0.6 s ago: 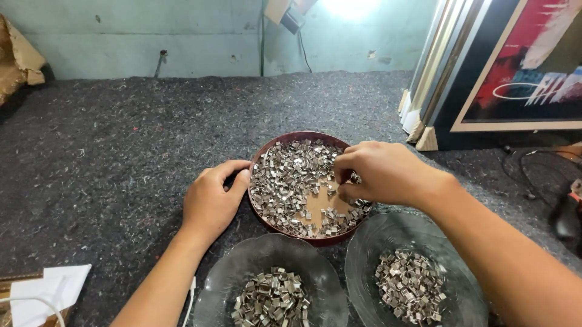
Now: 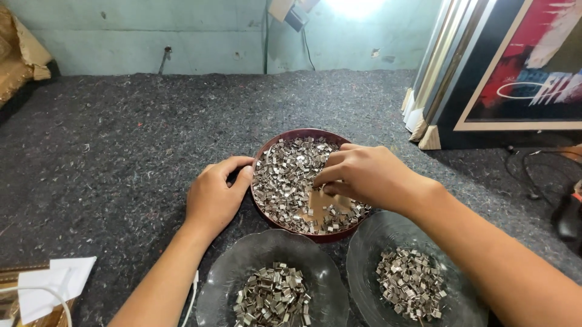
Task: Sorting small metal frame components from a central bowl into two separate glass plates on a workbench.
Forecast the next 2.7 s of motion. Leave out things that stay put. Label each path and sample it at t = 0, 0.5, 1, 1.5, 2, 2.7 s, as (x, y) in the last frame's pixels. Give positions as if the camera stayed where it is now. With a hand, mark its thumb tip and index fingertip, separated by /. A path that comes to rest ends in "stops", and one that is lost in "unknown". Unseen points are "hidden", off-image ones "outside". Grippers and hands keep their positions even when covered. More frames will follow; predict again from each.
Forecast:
small silver metal clips: (323, 188) (323, 185) (322, 191) (320, 189) (315, 198) (314, 197)
right hand: (327, 189)/(327, 189) (325, 186)/(328, 185) (324, 191)/(328, 188) (320, 189)/(323, 187) (320, 201)/(320, 201) (316, 199)/(317, 198)

